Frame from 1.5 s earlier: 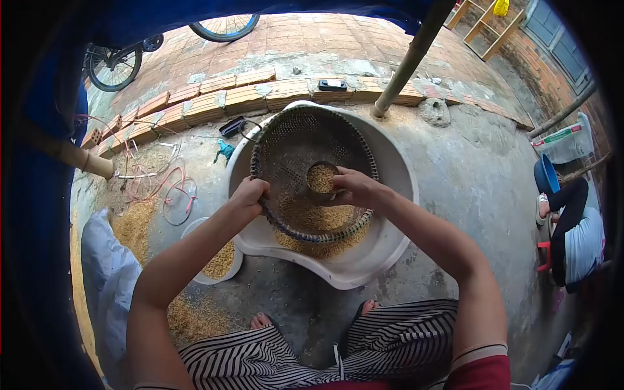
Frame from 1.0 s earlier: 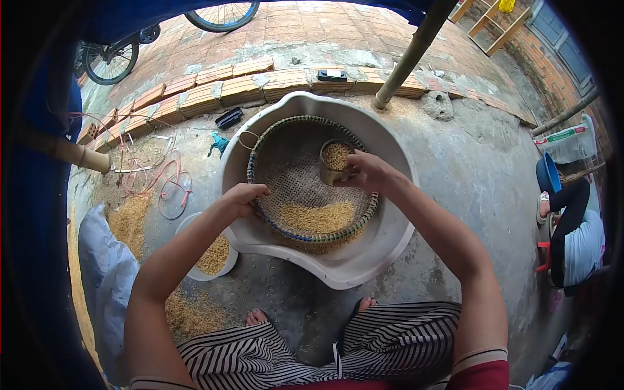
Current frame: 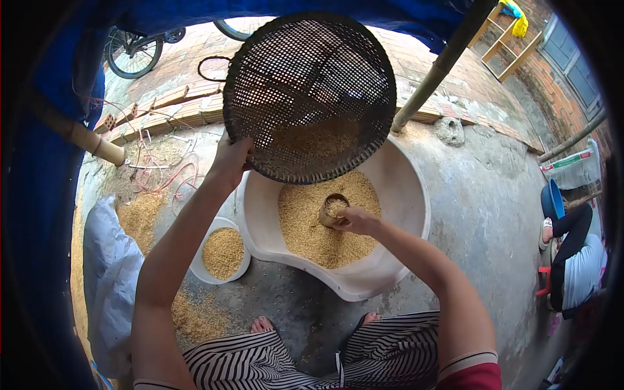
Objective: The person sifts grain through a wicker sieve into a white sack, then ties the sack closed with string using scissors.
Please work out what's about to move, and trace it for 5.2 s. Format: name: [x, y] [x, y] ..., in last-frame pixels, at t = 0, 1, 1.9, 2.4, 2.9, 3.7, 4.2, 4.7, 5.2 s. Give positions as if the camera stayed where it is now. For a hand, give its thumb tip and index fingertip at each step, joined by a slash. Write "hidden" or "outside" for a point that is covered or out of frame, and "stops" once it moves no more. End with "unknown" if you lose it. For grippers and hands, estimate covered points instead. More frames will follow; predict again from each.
round wicker sieve: [309, 97] [341, 129] [353, 154] [357, 154] [343, 167] [333, 157] [366, 118] [394, 110] [385, 94]
metal tin can: [334, 211] [339, 214] [339, 214] [339, 214] [339, 214] [339, 214] [339, 208] [330, 194] [329, 183]
left hand: [251, 142]/[249, 134] [287, 173]/[286, 171] [297, 180]/[299, 175] [297, 181]/[297, 174] [293, 187]/[294, 176] [283, 175]/[287, 170] [342, 224]/[331, 187] [335, 208]/[324, 180] [335, 192]/[320, 163]
right hand: [339, 233]/[339, 223] [400, 175]/[395, 174] [395, 196]/[389, 191] [389, 199]/[385, 188] [384, 201]/[378, 190] [382, 186]/[375, 185] [397, 179]/[395, 175] [395, 181]/[389, 176] [397, 169]/[391, 161]

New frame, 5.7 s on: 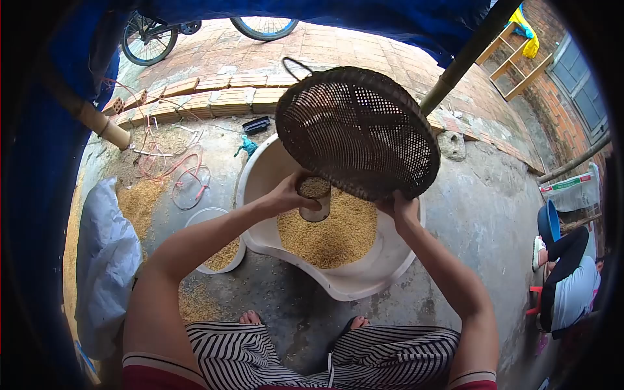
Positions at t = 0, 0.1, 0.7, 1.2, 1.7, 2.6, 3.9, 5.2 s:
round wicker sieve: [358, 133] [357, 142] [346, 182] [346, 182] [346, 182] [346, 182] [352, 135] [349, 165]
metal tin can: [314, 199] [310, 198] [199, 209] [175, 244] [182, 243] [192, 233] [223, 229] [223, 229]
left hand: [317, 207]/[315, 175] [312, 208]/[312, 178] [211, 225]/[241, 180] [192, 257]/[186, 241] [199, 255]/[197, 236] [203, 245]/[206, 223] [286, 166]/[271, 138] [300, 214]/[287, 206]
right hand: [394, 187]/[392, 183] [391, 197]/[388, 196] [338, 242]/[331, 256] [319, 231]/[314, 237] [327, 228]/[322, 232] [345, 228]/[338, 233] [408, 180]/[416, 160] [360, 224]/[371, 225]

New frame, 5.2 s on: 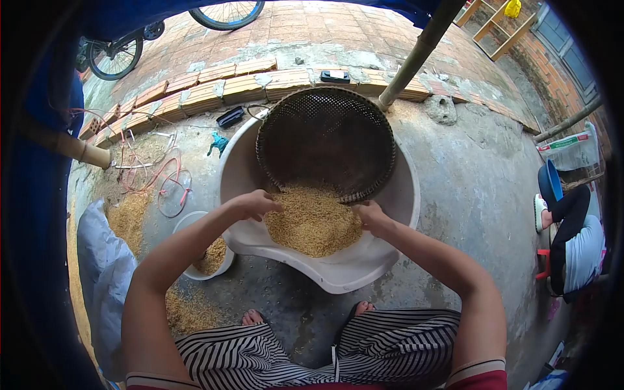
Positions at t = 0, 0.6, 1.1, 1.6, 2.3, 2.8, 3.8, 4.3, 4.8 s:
round wicker sieve: [326, 145] [326, 145] [326, 145] [326, 145] [326, 145] [326, 145] [318, 141] [318, 147] [314, 163]
left hand: [282, 205]/[270, 198] [325, 222]/[308, 207] [296, 208]/[286, 184] [314, 178]/[300, 166] [324, 203]/[317, 186] [313, 222]/[306, 206] [254, 147]/[248, 152] [252, 152]/[245, 155] [249, 170]/[245, 173]
right hand: [349, 207]/[362, 205] [324, 210]/[333, 209] [339, 213]/[345, 213] [312, 183]/[307, 185] [319, 195]/[315, 196] [317, 221]/[317, 216] [382, 170]/[381, 175] [380, 176]/[381, 180] [379, 182]/[385, 194]

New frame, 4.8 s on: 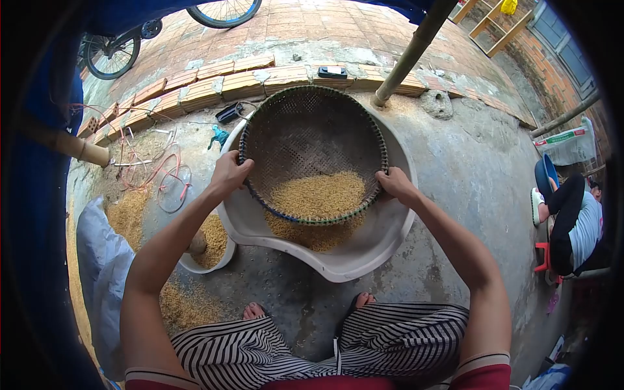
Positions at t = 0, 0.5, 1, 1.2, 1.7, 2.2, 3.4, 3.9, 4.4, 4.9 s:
round wicker sieve: [313, 155] [318, 154] [315, 170] [315, 170] [319, 173] [323, 164] [319, 152] [315, 170] [314, 149] [317, 141]
left hand: [250, 161]/[246, 165] [254, 160]/[253, 165] [258, 181]/[253, 186] [259, 176]/[255, 183] [262, 186]/[259, 194] [255, 160]/[251, 171] [242, 165]/[237, 149] [245, 170]/[241, 162] [241, 152]/[238, 138] [243, 150]/[239, 136]
right hand: [377, 173]/[383, 185] [384, 163]/[395, 174] [382, 180]/[390, 179] [382, 176]/[392, 175] [387, 168]/[399, 173] [390, 169]/[397, 177] [392, 186]/[397, 183] [384, 193]/[388, 192] [386, 176]/[393, 175] [391, 168]/[396, 166]

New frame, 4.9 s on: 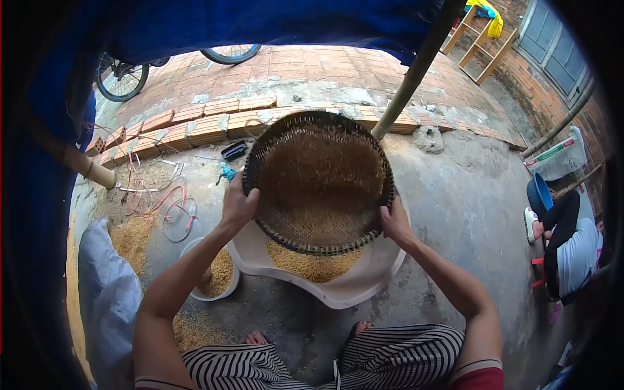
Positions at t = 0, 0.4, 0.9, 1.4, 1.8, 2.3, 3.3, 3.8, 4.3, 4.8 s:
round wicker sieve: [319, 182] [318, 175] [315, 188] [314, 200] [304, 170] [314, 198] [317, 204] [303, 189] [315, 185] [318, 198]
left hand: [253, 189]/[249, 176] [247, 194]/[243, 173] [250, 196]/[250, 185] [252, 200]/[252, 194] [244, 168]/[238, 155] [263, 194]/[258, 178] [261, 199]/[257, 185] [237, 195]/[241, 191] [252, 196]/[250, 187] [259, 200]/[254, 190]
right hand: [385, 205]/[389, 202] [383, 212]/[389, 205] [380, 213]/[385, 211] [375, 220]/[379, 220] [361, 204]/[358, 205] [361, 229]/[363, 234] [361, 237]/[361, 240] [370, 211]/[376, 211] [372, 220]/[380, 219] [376, 225]/[386, 223]

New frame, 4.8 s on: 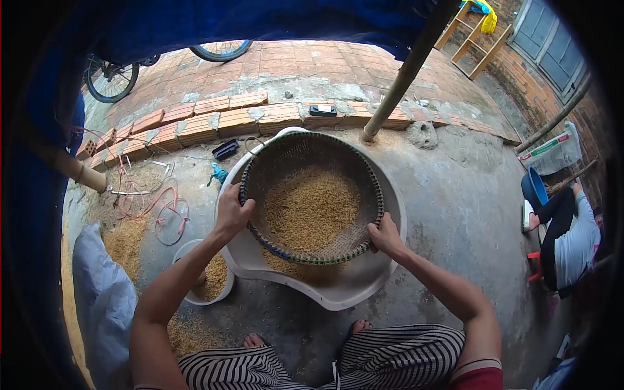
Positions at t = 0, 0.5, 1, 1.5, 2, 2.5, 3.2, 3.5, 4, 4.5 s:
round wicker sieve: [312, 198] [311, 202] [310, 197] [318, 217] [314, 222] stops
metal tin can: [199, 278] [199, 278] [199, 278] [199, 278] [199, 278] [199, 278] [199, 278] [199, 278] [199, 278] [160, 232]
left hand: [251, 201]/[246, 191] [249, 205]/[245, 198] [249, 202]/[243, 193] [270, 223]/[258, 226] [234, 216]/[214, 188] [253, 253]/[239, 243] [184, 293]/[187, 275] [184, 291]/[184, 275] [182, 275]/[169, 247] [199, 236]/[198, 230]
right hand: [372, 224]/[382, 222] [371, 224]/[380, 223] [371, 220]/[377, 218] [367, 228]/[375, 218] [313, 302]/[296, 269] [364, 300]/[347, 261] [308, 304]/[288, 282] [310, 302]/[292, 284] [281, 302]/[267, 279] [301, 287]/[300, 270]

